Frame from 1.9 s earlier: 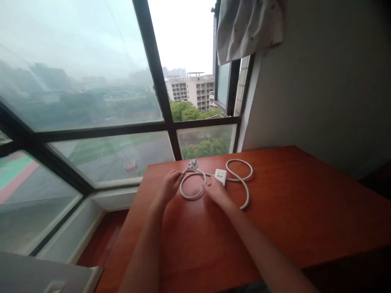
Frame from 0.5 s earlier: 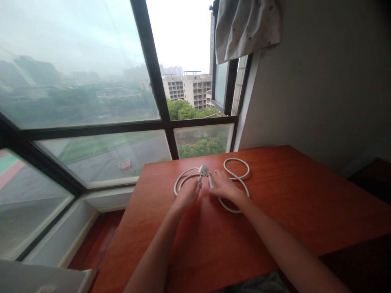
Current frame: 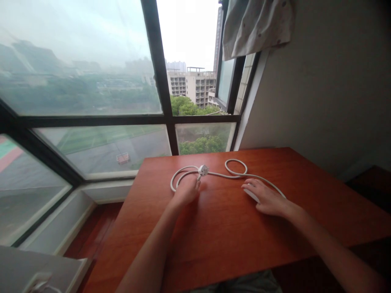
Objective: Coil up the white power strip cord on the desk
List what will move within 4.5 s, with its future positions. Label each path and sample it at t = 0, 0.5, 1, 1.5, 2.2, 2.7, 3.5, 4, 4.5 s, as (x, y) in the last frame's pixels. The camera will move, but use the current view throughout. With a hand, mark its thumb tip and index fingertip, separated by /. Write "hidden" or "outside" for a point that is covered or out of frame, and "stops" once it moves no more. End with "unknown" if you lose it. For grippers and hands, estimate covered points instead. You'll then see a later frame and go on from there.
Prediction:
white power strip with cord: (235, 177) (236, 178) (230, 182) (217, 173) (209, 180) (201, 190) (222, 180) (228, 178) (228, 177)
left hand: (200, 181)/(200, 186) (199, 181)/(200, 184) (198, 180)/(198, 186) (197, 178)/(197, 184) (198, 177)/(198, 184) (185, 169)/(184, 176) (188, 171)/(186, 179) (197, 179)/(195, 186) (208, 186)/(207, 191)
right hand: (261, 203)/(241, 190) (250, 198)/(247, 182) (242, 182)/(234, 188) (215, 183)/(216, 180) (239, 180)/(228, 176) (226, 208)/(223, 212) (255, 165)/(253, 164) (250, 170)/(249, 170) (209, 198)/(205, 194)

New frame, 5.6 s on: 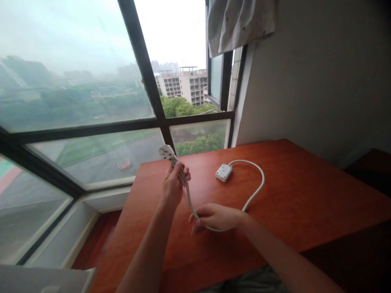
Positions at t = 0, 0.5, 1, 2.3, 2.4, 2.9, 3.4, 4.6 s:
white power strip with cord: (222, 175) (194, 162) (200, 158) (212, 169) (213, 169) (220, 179) (225, 157) (227, 160)
left hand: (182, 162)/(184, 166) (166, 146)/(173, 148) (144, 155)/(141, 160) (170, 170)/(168, 181) (173, 172)/(170, 184) (184, 171)/(181, 181) (181, 167)/(181, 175) (188, 167)/(189, 176)
right hand: (194, 223)/(188, 227) (195, 165)/(195, 166) (215, 147)/(207, 146) (256, 146)/(250, 147) (259, 145)/(255, 142) (254, 136)/(255, 130) (271, 120)/(280, 115) (248, 117)/(254, 116)

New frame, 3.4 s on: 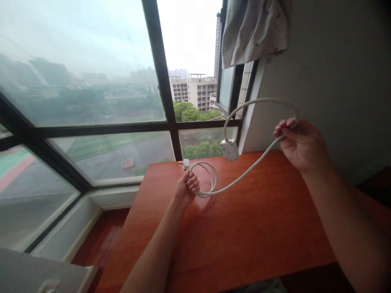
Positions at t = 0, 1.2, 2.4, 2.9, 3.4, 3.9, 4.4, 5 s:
white power strip with cord: (235, 163) (237, 166) (215, 183) (201, 189) (202, 191) (197, 192) stops
left hand: (190, 170)/(190, 178) (198, 170)/(198, 179) (207, 154)/(208, 163) (184, 172)/(183, 177) (187, 178)/(186, 180) (178, 180)/(177, 182) (174, 174)/(178, 181) (178, 175)/(177, 182)
right hand: (283, 130)/(293, 127) (260, 127)/(266, 126) (215, 152)/(206, 142) (204, 175)/(203, 165) (203, 171)/(199, 167) (209, 181)/(204, 177) (202, 175)/(197, 175) (200, 169)/(199, 170)

